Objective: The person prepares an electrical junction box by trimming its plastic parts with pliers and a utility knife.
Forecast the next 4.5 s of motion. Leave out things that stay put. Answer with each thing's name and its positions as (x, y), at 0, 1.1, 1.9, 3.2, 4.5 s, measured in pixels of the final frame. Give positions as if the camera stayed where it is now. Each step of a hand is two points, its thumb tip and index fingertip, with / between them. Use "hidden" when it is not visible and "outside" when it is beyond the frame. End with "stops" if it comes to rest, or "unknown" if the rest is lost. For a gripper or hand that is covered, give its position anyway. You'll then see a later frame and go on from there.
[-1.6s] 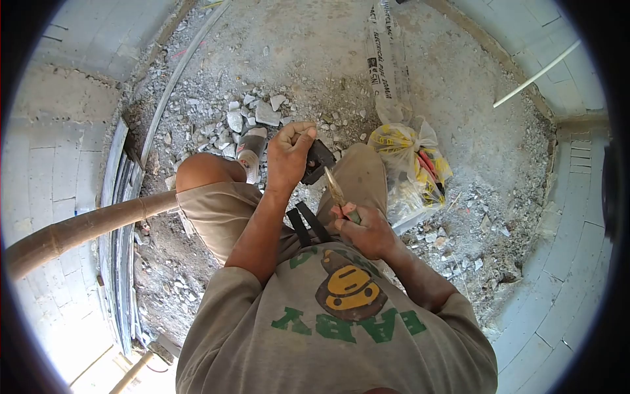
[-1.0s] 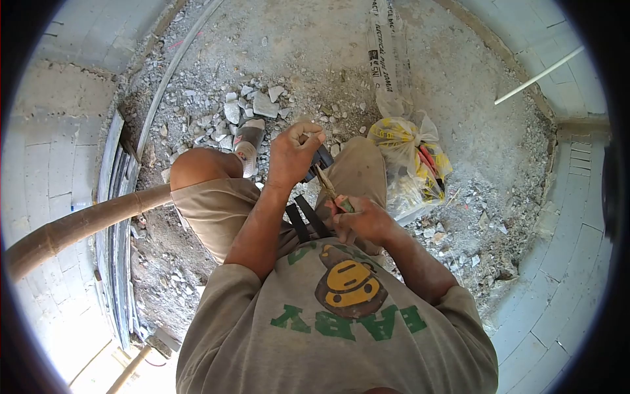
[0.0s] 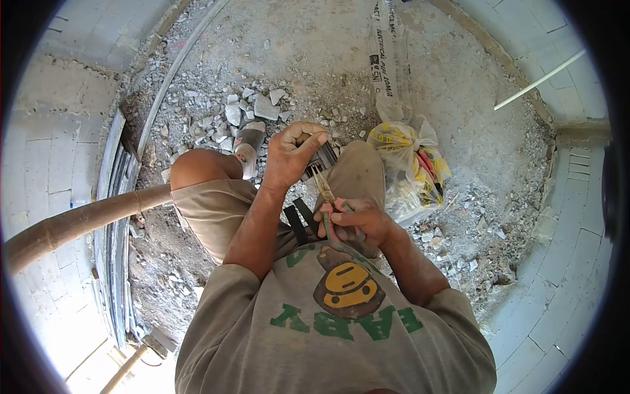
black plastic junction box: (321, 160) (304, 170) (299, 131) (277, 122) (279, 125)
long-nose pliers with red-green handles: (329, 198) (329, 194) (339, 180) (307, 171) (311, 173)
left hand: (322, 137)/(321, 133) (314, 149)/(294, 158) (315, 122)/(300, 131) (237, 117)/(275, 99) (237, 124)/(273, 102)
right hand: (336, 216)/(321, 217) (340, 215)/(346, 199) (348, 186)/(353, 175) (320, 210)/(296, 197) (320, 202)/(297, 195)

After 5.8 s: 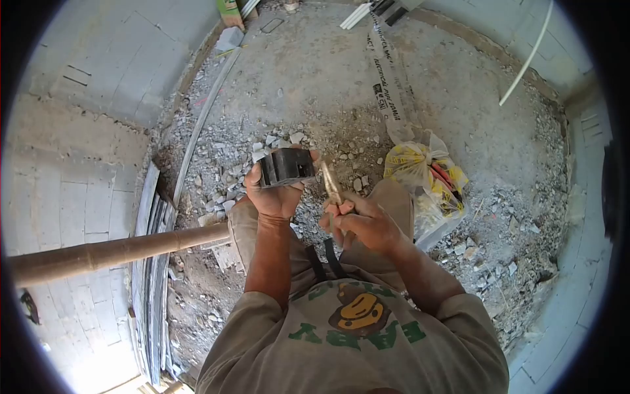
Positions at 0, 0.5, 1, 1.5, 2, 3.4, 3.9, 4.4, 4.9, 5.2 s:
black plastic junction box: (286, 167) (268, 166) (277, 163) (263, 145) (258, 107) (266, 128) (270, 139) (264, 141) (261, 139) (256, 139)
long-nose pliers with red-green handles: (335, 195) (299, 189) (289, 176) (276, 161) (287, 156) (291, 171) (289, 181) (280, 181) (275, 181) (282, 178)
left hand: (251, 166)/(286, 143) (241, 163)/(268, 151) (274, 186)/(280, 151) (261, 157)/(263, 135) (261, 126)/(265, 111) (273, 150)/(266, 141) (267, 161)/(263, 150) (262, 163)/(259, 153) stops
right hand: (337, 217)/(331, 213) (291, 209)/(288, 199) (283, 183)/(290, 163) (262, 182)/(273, 166) (283, 173)/(287, 172) (295, 185)/(303, 172) (287, 207)/(285, 201) (276, 208)/(277, 201) (272, 208)/(273, 200) (281, 192)/(287, 176)

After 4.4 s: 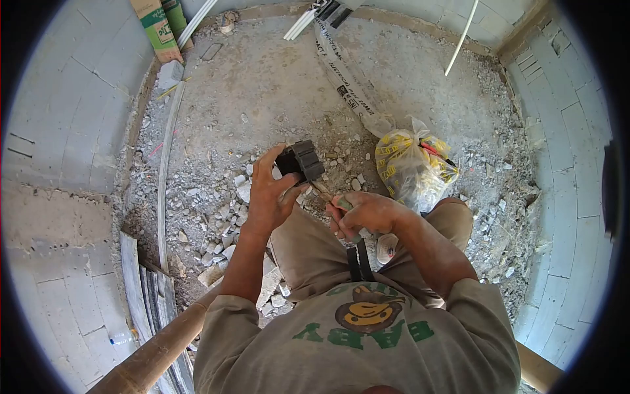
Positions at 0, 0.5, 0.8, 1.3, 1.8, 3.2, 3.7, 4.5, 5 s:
black plastic junction box: (300, 163) (294, 162) (286, 163) (295, 178) (296, 182) (311, 198) (310, 200) (313, 197) (304, 219)
long-nose pliers with red-green handles: (333, 199) (327, 200) (321, 197) (324, 213) (326, 214) (331, 230) (329, 230) (333, 228) (336, 222)
left hand: (303, 187)/(299, 176) (301, 187)/(294, 175) (301, 184)/(291, 178) (300, 207)/(299, 195) (297, 208)/(294, 197) (302, 204)/(307, 200) (300, 209)/(302, 206) (308, 205)/(305, 202) (306, 204)/(300, 211)
right hand: (343, 227)/(334, 220) (338, 229)/(329, 221) (325, 211)/(325, 194) (331, 235)/(328, 221) (335, 232)/(329, 217) (346, 250)/(332, 245) (345, 248)/(331, 246) (340, 247)/(332, 246) (346, 231)/(347, 215)

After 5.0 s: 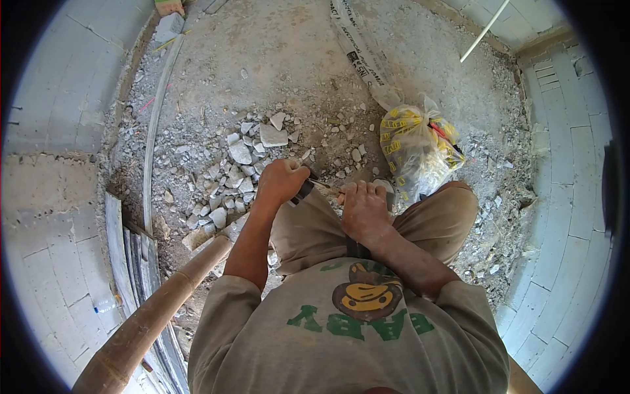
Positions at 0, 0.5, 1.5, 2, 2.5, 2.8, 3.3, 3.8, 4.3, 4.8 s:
black plastic junction box: (302, 187) (302, 156) (311, 162) (285, 166) (305, 161) (307, 161) (310, 161) (294, 164) (296, 153) (292, 150)
long-nose pliers with red-green handles: (337, 194) (332, 194) (335, 196) (350, 179) (330, 196) (332, 197) (335, 194) (345, 187) (327, 192) (324, 190)
left hand: (306, 171)/(297, 178) (301, 165)/(301, 161) (304, 175)/(300, 170) (285, 164)/(286, 163) (295, 175)/(290, 171) (300, 179)/(294, 169) (301, 176)/(294, 168) (292, 168)/(290, 170) (297, 172)/(290, 164) (294, 173)/(291, 165)
right hand: (347, 205)/(349, 188) (331, 210)/(332, 207) (346, 212)/(341, 208) (362, 190)/(362, 182) (338, 211)/(333, 210) (342, 210)/(336, 208) (345, 209)/(338, 206) (351, 202)/(357, 191) (331, 208)/(328, 206) (330, 210)/(325, 207)

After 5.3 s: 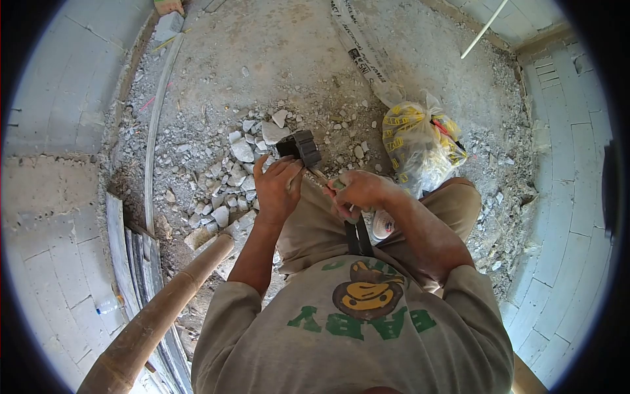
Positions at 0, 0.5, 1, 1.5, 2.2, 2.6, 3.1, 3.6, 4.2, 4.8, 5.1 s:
black plastic junction box: (298, 150) (297, 150) (297, 145) (299, 147) (302, 156) (296, 154) (294, 155) (300, 159) (294, 162) (299, 153) (302, 153)
long-nose pliers with red-green handles: (330, 184) (325, 185) (325, 180) (329, 183) (325, 196) (322, 191) (322, 193) (323, 198) (323, 196) stops
left hand: (300, 172)/(300, 164) (304, 167)/(296, 167) (303, 166)/(296, 168) (306, 169)/(302, 171) (304, 176)/(300, 176) (299, 169)/(291, 175) (300, 178)/(293, 181) (302, 182)/(300, 181) (301, 181)/(293, 185) (302, 170)/(294, 176) (304, 174)/(302, 173)
right hand: (339, 205)/(337, 201) (329, 194)/(331, 187) (328, 195)/(331, 191) (337, 195)/(338, 185) (325, 221)/(329, 216) (324, 201)/(329, 193) (323, 206)/(327, 195) (324, 216)/(326, 211) (324, 210)/(327, 199) (329, 205)/(333, 193) (326, 215)/(325, 209)

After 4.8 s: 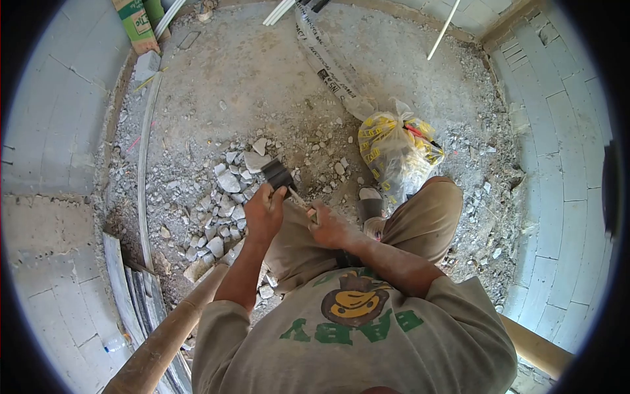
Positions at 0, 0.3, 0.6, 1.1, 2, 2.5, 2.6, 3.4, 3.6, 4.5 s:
black plastic junction box: (279, 176) (280, 176) (277, 171) (274, 172) (284, 170) (293, 162) (293, 158) (293, 165) (285, 164) (280, 167)
long-nose pliers with red-green handles: (307, 209) (309, 211) (304, 206) (304, 206) (315, 197) (321, 191) (321, 188) (322, 194) (314, 192) (317, 191)
left hand: (283, 191)/(276, 198) (285, 195)/(283, 194) (280, 190)/(274, 194) (276, 191)/(271, 196) (292, 188)/(287, 188) (300, 180)/(296, 180) (303, 176)/(299, 177) (300, 179)/(295, 180) (291, 179)/(286, 183) (288, 166)/(270, 159)
right hand: (314, 222)/(316, 210) (311, 231)/(310, 225) (307, 216)/(314, 214) (310, 219)/(311, 208) (323, 209)/(320, 197) (331, 202)/(327, 187) (329, 199)/(327, 183) (332, 212)/(326, 209) (322, 201)/(320, 190) (325, 203)/(318, 188)

